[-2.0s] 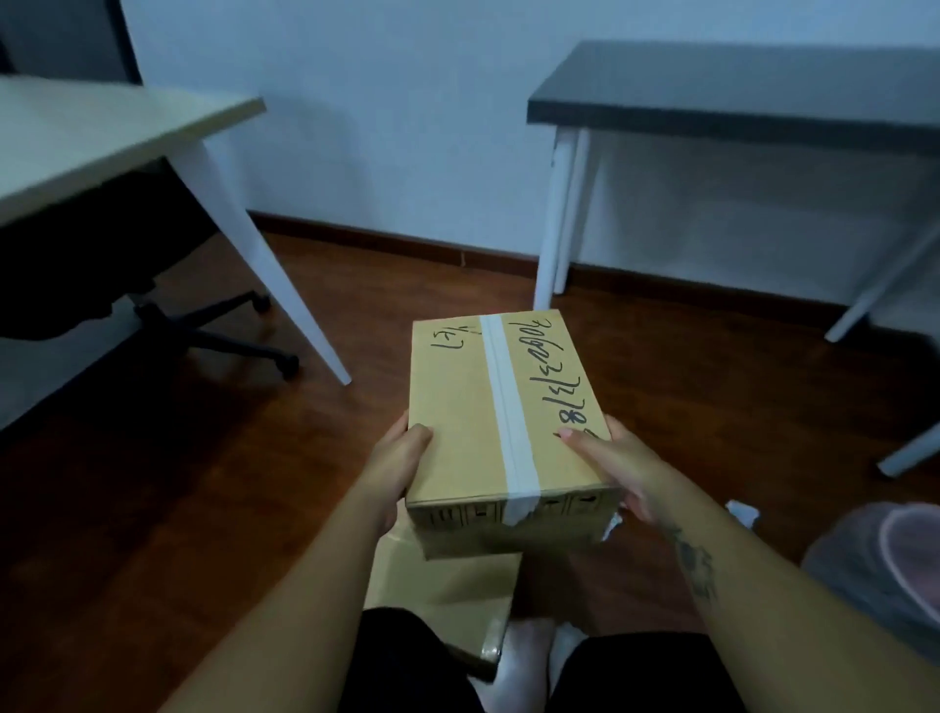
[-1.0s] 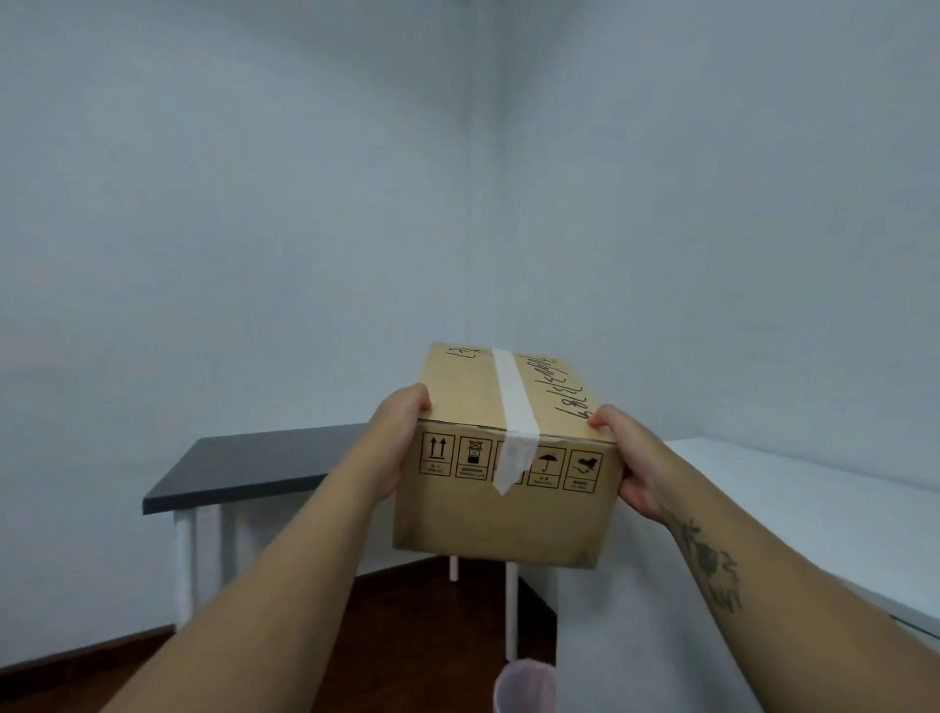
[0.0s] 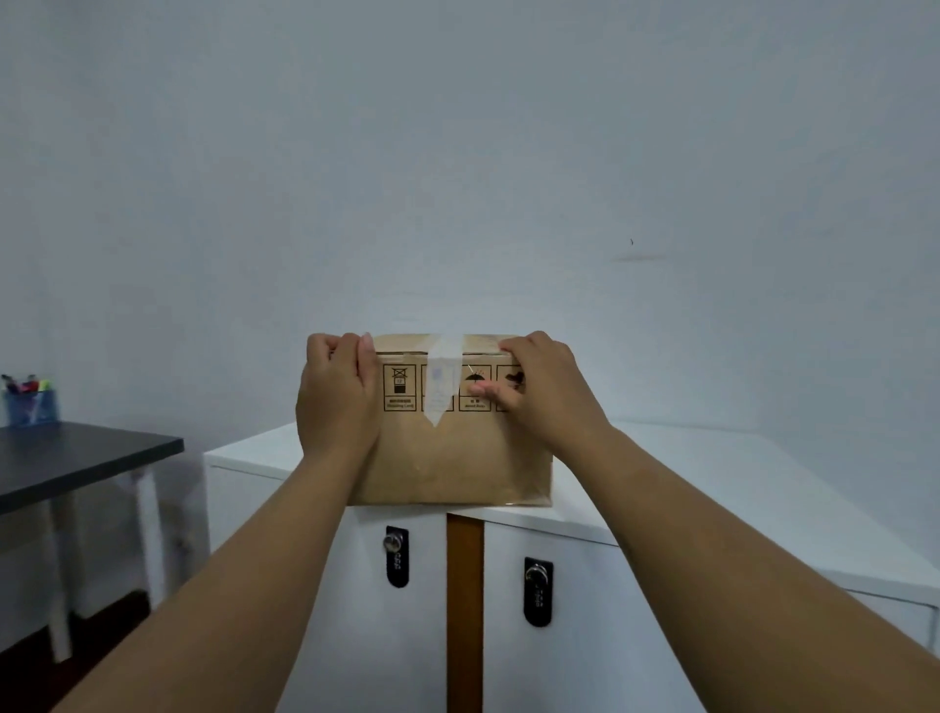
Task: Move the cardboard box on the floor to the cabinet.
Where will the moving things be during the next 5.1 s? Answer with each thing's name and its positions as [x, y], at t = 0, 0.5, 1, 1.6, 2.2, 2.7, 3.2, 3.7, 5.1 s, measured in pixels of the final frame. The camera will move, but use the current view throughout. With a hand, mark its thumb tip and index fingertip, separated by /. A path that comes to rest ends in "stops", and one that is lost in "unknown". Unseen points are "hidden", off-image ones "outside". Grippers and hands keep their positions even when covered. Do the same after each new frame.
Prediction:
cardboard box with white tape: [448, 422] [416, 405] [387, 395] [377, 393] [376, 394] [381, 392] [384, 389] [384, 389] hidden
left hand: [362, 336]/[364, 360] [340, 339]/[346, 350] [318, 333]/[330, 338] [342, 341]/[328, 335] [332, 349]/[318, 335] [367, 356]/[364, 334] [278, 377]/[269, 335] outside unknown
right hand: [471, 381]/[497, 343] [422, 386]/[460, 343] [382, 372]/[422, 338] [373, 391]/[442, 327] [366, 408]/[430, 361] [368, 404]/[432, 371] [360, 416]/[417, 354] [25, 512]/[85, 398] unknown

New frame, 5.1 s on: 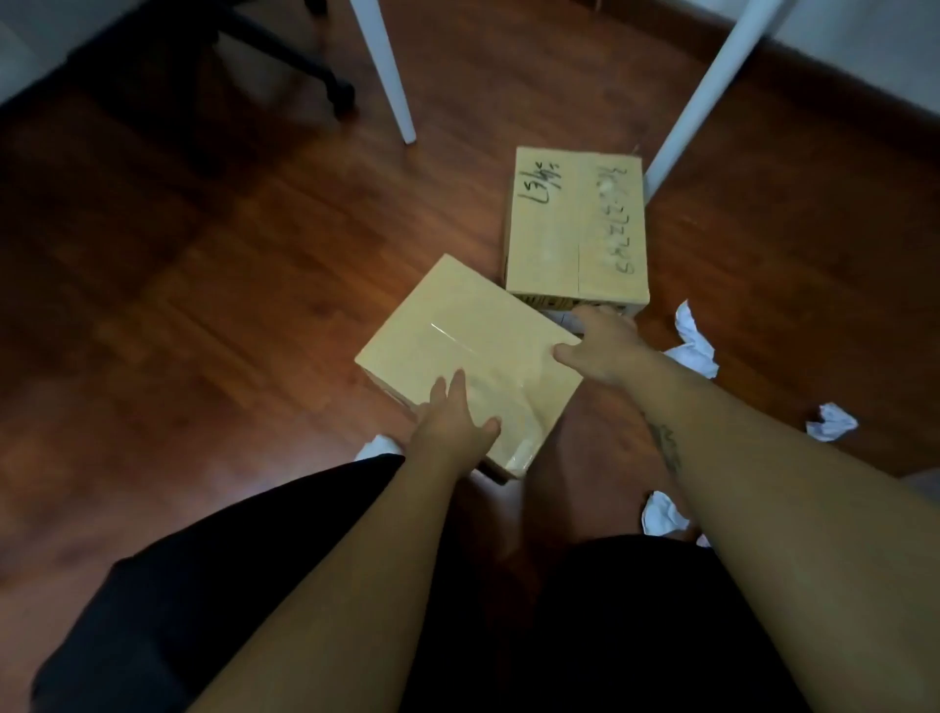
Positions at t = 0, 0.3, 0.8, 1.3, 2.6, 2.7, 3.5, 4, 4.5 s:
plain cardboard box: [470, 365] [468, 364] [458, 360] [431, 326] [433, 131] [455, 80] hidden hidden hidden
left hand: [497, 417]/[453, 367] [506, 426]/[436, 430] [445, 420]/[430, 424] [410, 385]/[391, 386] [294, 120]/[278, 122] [292, 33]/[294, 37] unknown
right hand: [549, 347]/[573, 319] [545, 355]/[562, 333] [528, 372]/[549, 365] [496, 343]/[505, 328] [535, 51]/[550, 39] outside unknown

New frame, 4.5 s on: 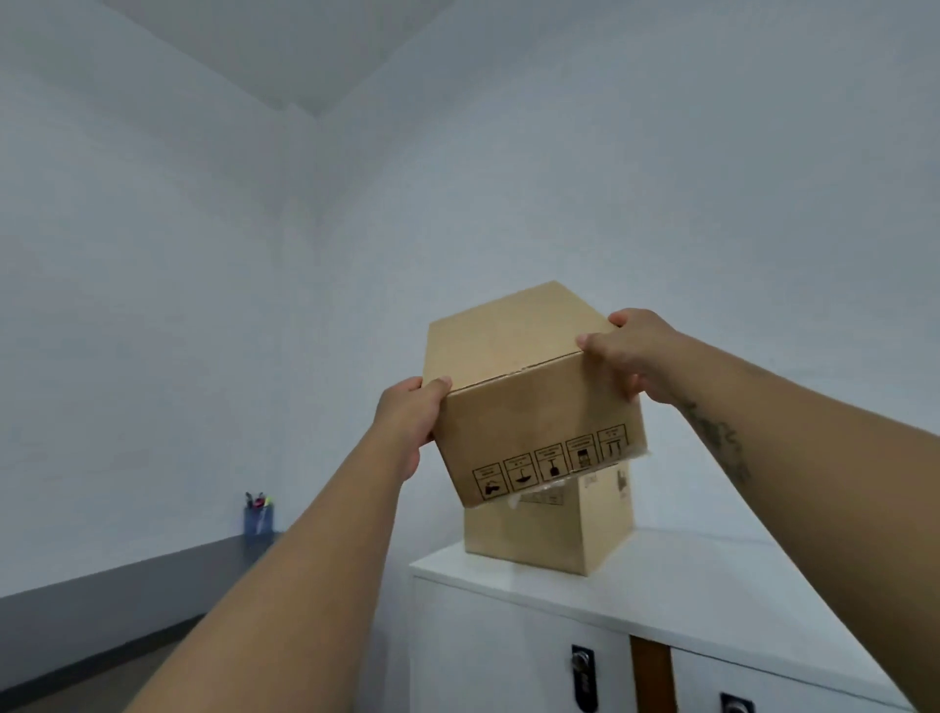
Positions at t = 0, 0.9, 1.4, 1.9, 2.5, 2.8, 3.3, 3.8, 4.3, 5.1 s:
plain cardboard box: [532, 393] [726, 544] [671, 523] [660, 519] [658, 516] [661, 519] [628, 525] stops
left hand: [447, 379]/[452, 388] [639, 464]/[642, 477] [617, 473]/[610, 463] [606, 472]/[605, 468] [593, 468]/[595, 468] [599, 471]/[602, 471] [521, 453]/[512, 427] [265, 447]/[262, 406] outside outside
right hand: [578, 331]/[603, 322] [767, 484]/[811, 513] [721, 483]/[748, 494] [716, 483]/[738, 471] [708, 482]/[733, 480] [710, 485]/[737, 486] [633, 472]/[645, 423] [378, 440]/[393, 393] outside/[39, 375] outside

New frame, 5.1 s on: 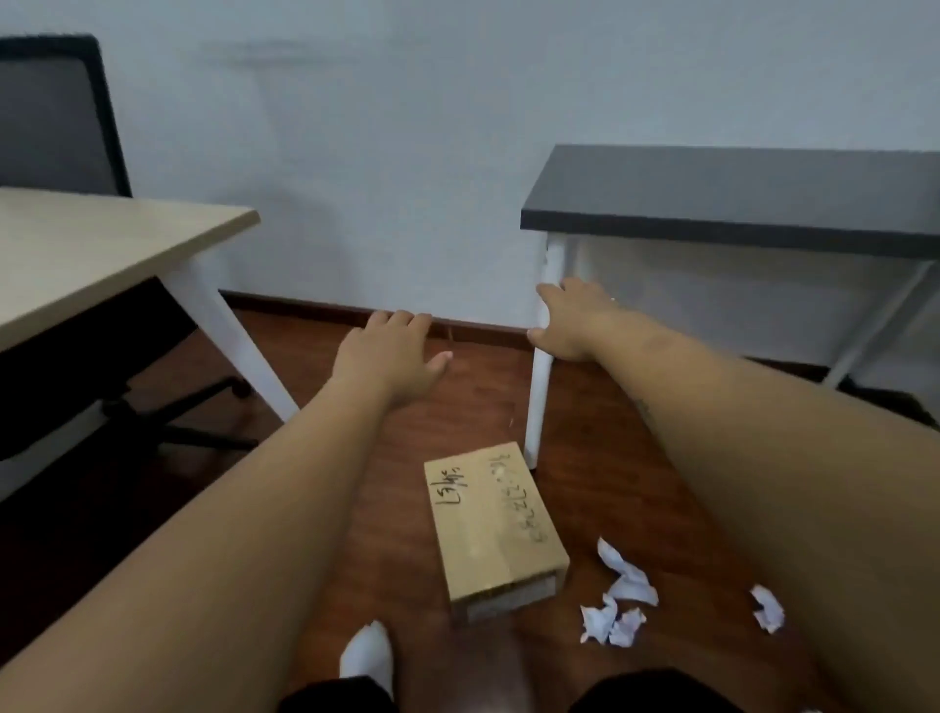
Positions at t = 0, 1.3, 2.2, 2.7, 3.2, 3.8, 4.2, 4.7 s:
cardboard box with shipping label: [495, 529] [490, 528] [557, 488] outside hidden hidden hidden hidden
left hand: [450, 346]/[427, 312] [466, 566]/[454, 569] [497, 469]/[505, 462] [819, 412]/[851, 399] outside unknown
right hand: [527, 331]/[542, 287] [536, 550]/[553, 560] [630, 503]/[626, 510] outside unknown

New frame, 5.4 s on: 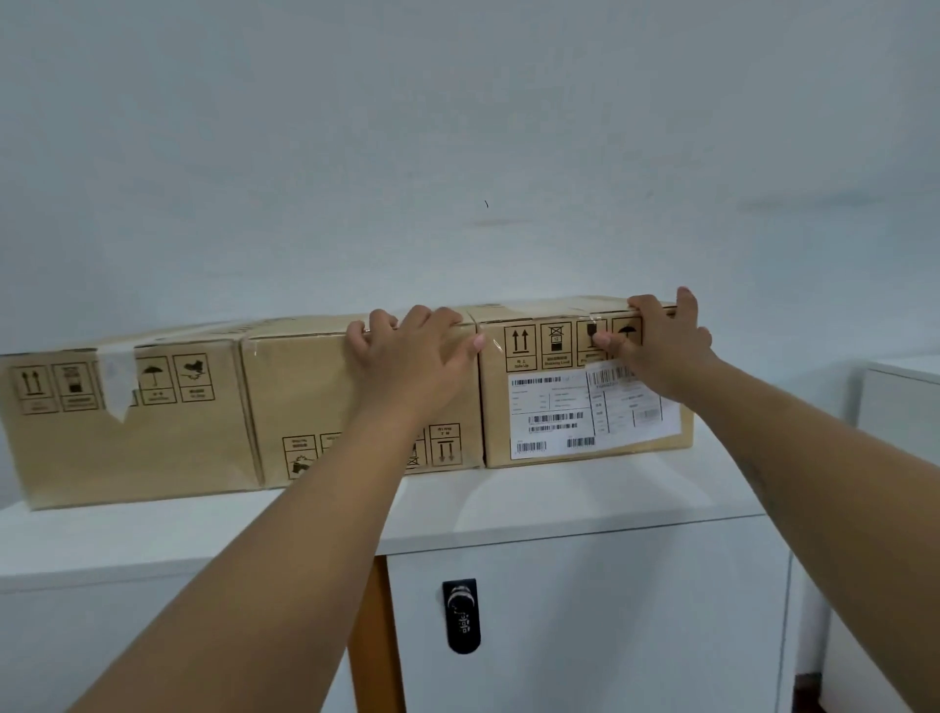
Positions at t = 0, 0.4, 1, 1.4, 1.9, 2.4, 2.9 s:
left hand: [481, 334]/[457, 327] [394, 324]/[360, 303] [312, 354]/[270, 340] [312, 357]/[265, 340] [312, 353]/[270, 337] [317, 360]/[283, 332] [112, 476]/[113, 418]
right hand: [596, 330]/[631, 300] [601, 355]/[634, 293] [577, 392]/[643, 286] [547, 406]/[575, 285] [438, 383]/[479, 312] [448, 382]/[480, 308] [383, 395]/[420, 323]

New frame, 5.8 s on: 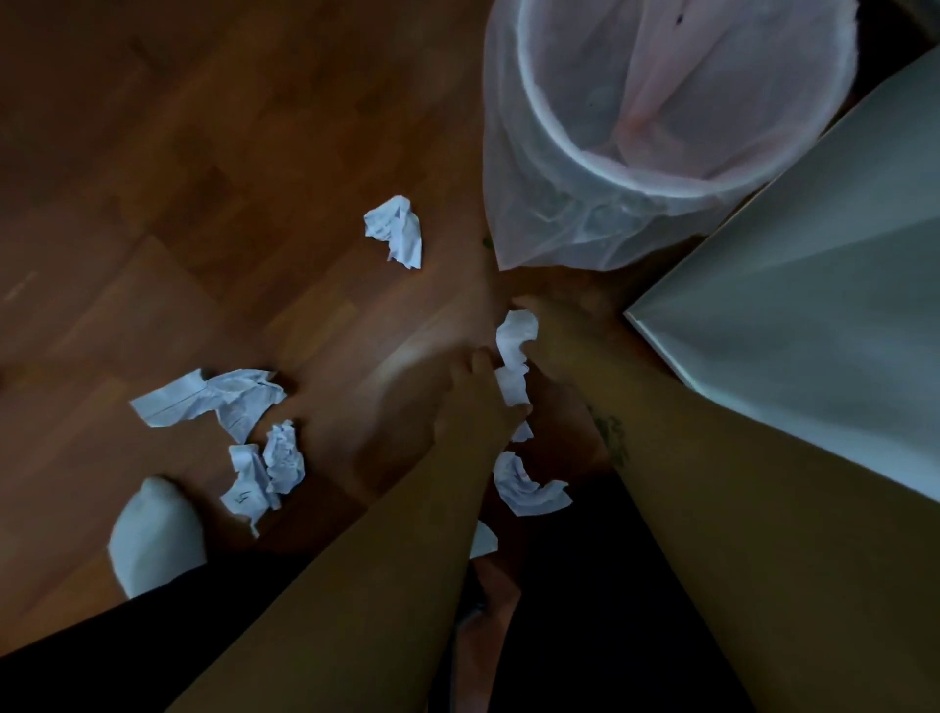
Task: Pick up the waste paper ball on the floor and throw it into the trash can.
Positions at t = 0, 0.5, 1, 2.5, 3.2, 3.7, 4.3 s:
small crumpled white paper: [513, 397] [471, 364] [362, 137] hidden hidden hidden hidden
curled crumpled white paper: hidden [517, 327] [453, 175] hidden hidden hidden hidden
long crumpled white paper: [213, 400] [213, 400] [213, 400] [213, 400] [246, 391] [270, 252] outside
crumpled white paper ball: [395, 231] [395, 231] [395, 231] [395, 231] [389, 231] [341, 53] [719, 46]
left hand: [526, 401]/[490, 360] [476, 376]/[455, 333] [383, 161]/[347, 149] [265, 388]/[220, 343] [236, 390]/[231, 369] [252, 250]/[249, 239] outside

